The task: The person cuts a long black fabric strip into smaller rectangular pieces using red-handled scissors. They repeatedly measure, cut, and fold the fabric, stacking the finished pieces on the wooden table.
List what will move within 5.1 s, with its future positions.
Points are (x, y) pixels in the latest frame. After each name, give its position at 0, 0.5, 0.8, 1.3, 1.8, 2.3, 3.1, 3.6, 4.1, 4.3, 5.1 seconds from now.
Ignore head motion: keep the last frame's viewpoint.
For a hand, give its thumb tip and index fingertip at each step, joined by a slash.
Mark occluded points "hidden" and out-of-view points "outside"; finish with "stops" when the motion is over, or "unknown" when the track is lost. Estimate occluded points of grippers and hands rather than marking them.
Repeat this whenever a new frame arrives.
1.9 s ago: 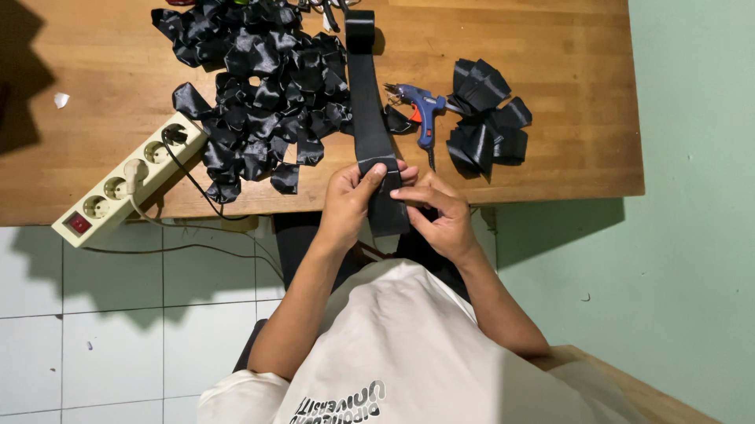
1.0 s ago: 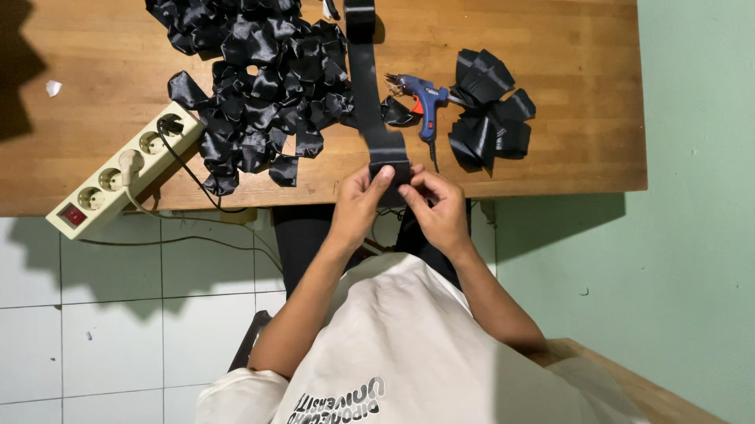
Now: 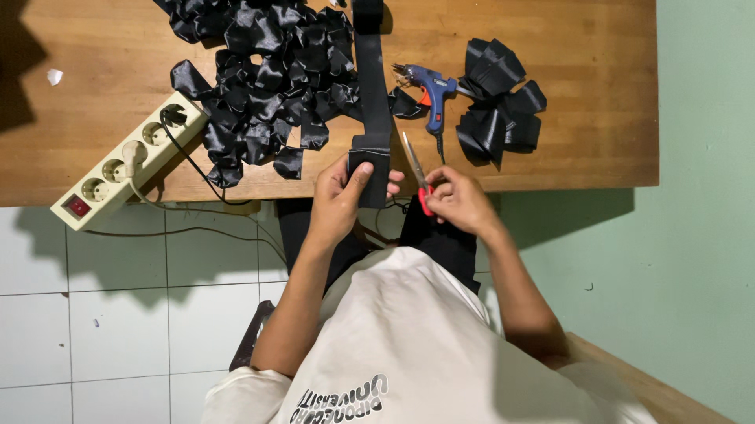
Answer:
red-handled scissors: (420, 179) (445, 189) (438, 188) (436, 187) (429, 189) (421, 189) (447, 123) (404, 201) (404, 190) (424, 177) (437, 205)
blue template card: (369, 179) (378, 188) (383, 193) (383, 196) (388, 202) (400, 212) (382, 149) (355, 119) (382, 141) (386, 148) (391, 171)
left hand: (373, 167)/(382, 170) (384, 177)/(395, 183) (391, 182)/(400, 191) (393, 184)/(400, 193) (406, 194)/(409, 204) (417, 208)/(423, 218) (371, 163)/(378, 159) (346, 141)/(358, 132) (369, 156)/(379, 149) (372, 162)/(383, 157) (375, 172)/(383, 171)
right hand: (430, 211)/(426, 189) (469, 208)/(439, 189) (461, 204)/(433, 185) (455, 201)/(435, 180) (448, 205)/(427, 185) (440, 205)/(420, 183) (437, 161)/(447, 126) (417, 234)/(402, 206) (417, 225)/(392, 198) (454, 221)/(409, 191) (454, 238)/(434, 212)

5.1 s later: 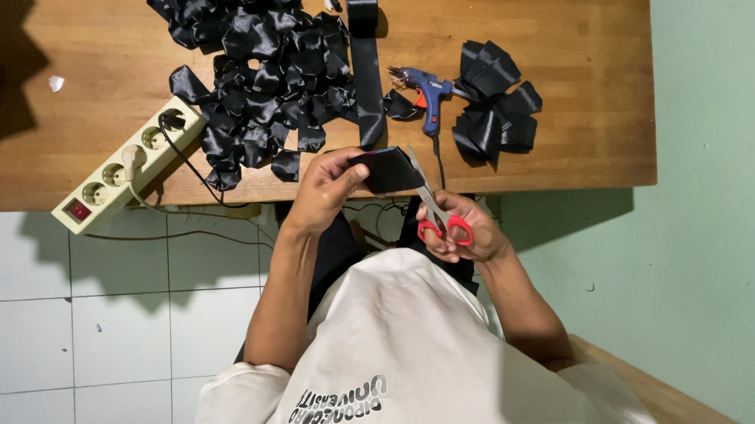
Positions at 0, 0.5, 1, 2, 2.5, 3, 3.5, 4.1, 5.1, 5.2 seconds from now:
red-handled scissors: (432, 204) (437, 209) (433, 214) (412, 154) (385, 132) (385, 132) (385, 132) (399, 162) (421, 161) (424, 182)
blue template card: (387, 171) (396, 184) (394, 187) (367, 151) (385, 153) (399, 142) (400, 151) (372, 140) (347, 131) (349, 131)
left hand: (371, 172)/(379, 171) (381, 182)/(391, 184) (377, 184)/(387, 186) (353, 164)/(364, 161) (366, 166)/(372, 159) (380, 159)/(387, 152) (393, 167)/(396, 197) (354, 159)/(368, 171) (333, 148)/(362, 171) (335, 150)/(362, 171)
right hand: (451, 237)/(431, 212) (465, 239)/(421, 206) (450, 249)/(423, 228) (418, 179)/(417, 155) (426, 160)/(410, 148) (425, 160)/(422, 151) (419, 170)/(420, 153) (401, 161)/(402, 150) (415, 191)/(418, 164) (424, 217)/(416, 180)

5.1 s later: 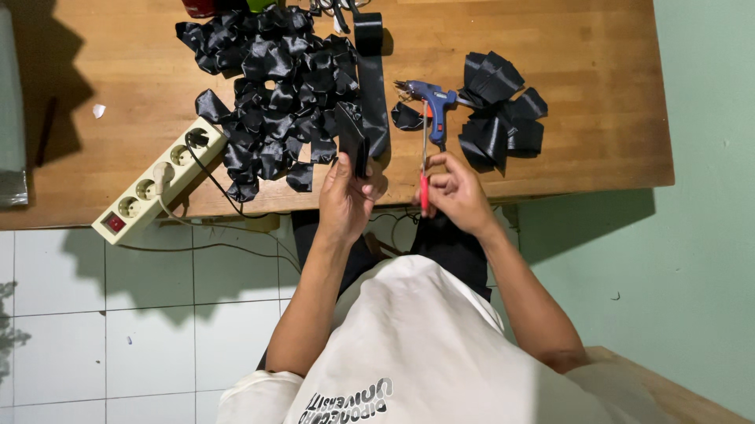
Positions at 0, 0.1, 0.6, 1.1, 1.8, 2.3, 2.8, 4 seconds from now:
red-handled scissors: (425, 167) (427, 185) (407, 200) (429, 196) (433, 202) (442, 198) (399, 151) (392, 126)
blue template card: (353, 141) (355, 141) (370, 148) (386, 166) (397, 186) (395, 181) (361, 148) (388, 171)
left hand: (341, 157)/(368, 178) (343, 159)/(368, 178) (358, 163)/(374, 178) (366, 177)/(375, 194) (373, 184)/(377, 209) (371, 180)/(372, 206) (346, 166)/(351, 187) (374, 172)/(380, 187)
right hand: (421, 197)/(424, 171) (429, 220)/(421, 185) (428, 249)/(400, 214) (467, 234)/(415, 224) (468, 240)/(419, 223) (460, 233)/(432, 214) (404, 181)/(415, 161) (374, 184)/(373, 153)

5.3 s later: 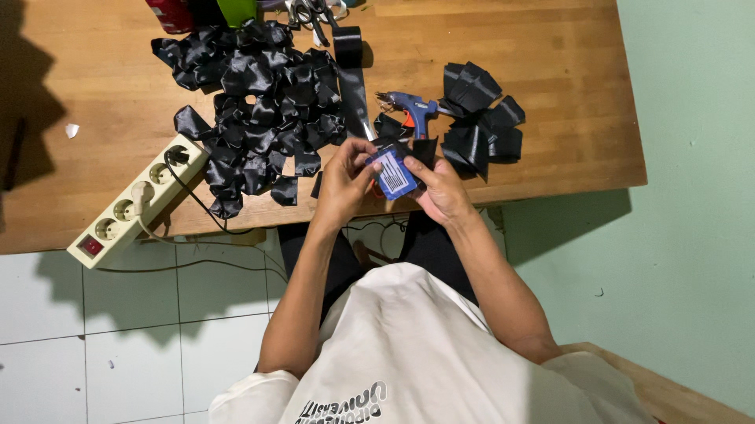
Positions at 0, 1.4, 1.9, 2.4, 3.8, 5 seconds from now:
black satin ribbon roll with trailing strip: (353, 94) (353, 94) (353, 94) (353, 94) (350, 110) (354, 120)
blue template card: (392, 173) (357, 168) (356, 176) (354, 178) (400, 164) (381, 176)
stack of black ribbon rectangles: (423, 153) (474, 124) (465, 124) (465, 124) hidden hidden
stack of black ribbon rectangles: hidden (387, 145) (387, 143) (494, 112) stops
left hand: (384, 174)/(378, 157) (341, 162)/(338, 155) (343, 170)/(342, 164) (342, 174)/(340, 167) (352, 194)/(352, 194) (390, 171)/(377, 175)
right hand: (406, 163)/(404, 159) (404, 143)/(409, 130) (378, 181)/(383, 159) (481, 119)/(479, 113) (382, 170)/(372, 168) (399, 168)/(390, 182)

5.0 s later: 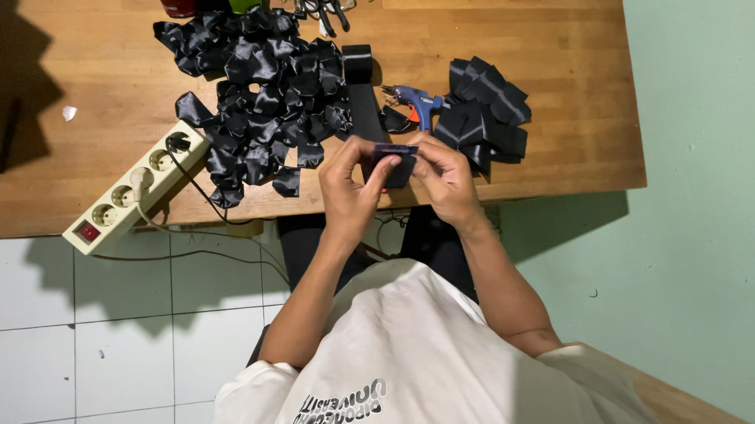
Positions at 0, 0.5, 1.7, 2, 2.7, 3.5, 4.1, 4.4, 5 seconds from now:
black satin ribbon roll with trailing strip: (365, 108) (366, 110) (366, 111) (367, 113) (371, 124) (370, 119) (370, 105) stops
blue template card: (390, 166) (391, 164) (385, 165) (387, 167) (388, 184) (382, 188) (389, 181) (388, 193) (392, 187)
left hand: (399, 161)/(386, 166) (385, 165)/(383, 169) (378, 162)/(379, 174) (346, 161)/(359, 164) (366, 160)/(394, 163) (386, 164)/(397, 166) (390, 163)/(403, 166) (386, 163)/(395, 168) (382, 165)/(402, 163)
right hand: (409, 159)/(399, 173) (407, 161)/(408, 171) (399, 163)/(397, 168) (405, 167)/(407, 176) (400, 183)/(402, 186) (400, 197)/(398, 194) (403, 189)/(405, 189) (408, 193)/(400, 177) (407, 193)/(411, 190)

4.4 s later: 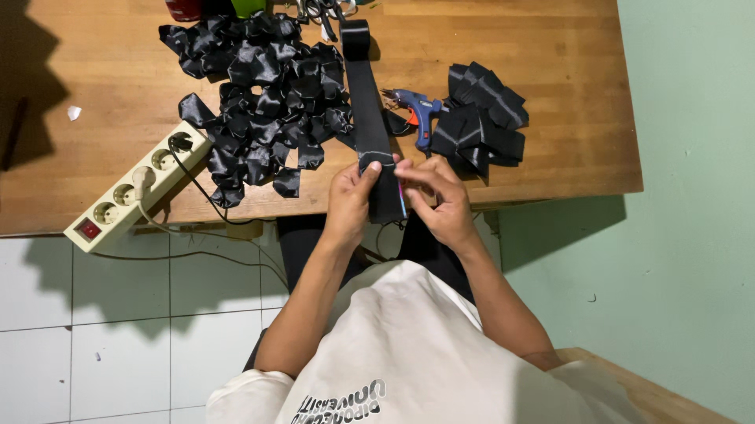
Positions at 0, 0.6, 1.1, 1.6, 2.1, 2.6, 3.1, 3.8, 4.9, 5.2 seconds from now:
left hand: (384, 164)/(393, 170) (379, 166)/(400, 165) (395, 169)/(402, 167) (394, 167)/(406, 167) (392, 168)/(405, 173) (389, 171)/(401, 164) (391, 173)/(402, 172) (390, 173)/(406, 172) (387, 170)/(409, 175) (393, 174)/(404, 169)
right hand: (405, 194)/(397, 178) (404, 194)/(409, 192) (407, 197)/(394, 183) (409, 199)/(405, 195) (401, 193)/(408, 193) (404, 205)/(396, 200) (399, 196)/(405, 198) (402, 200)/(407, 199) (407, 199)/(411, 201) (415, 197)/(413, 192)

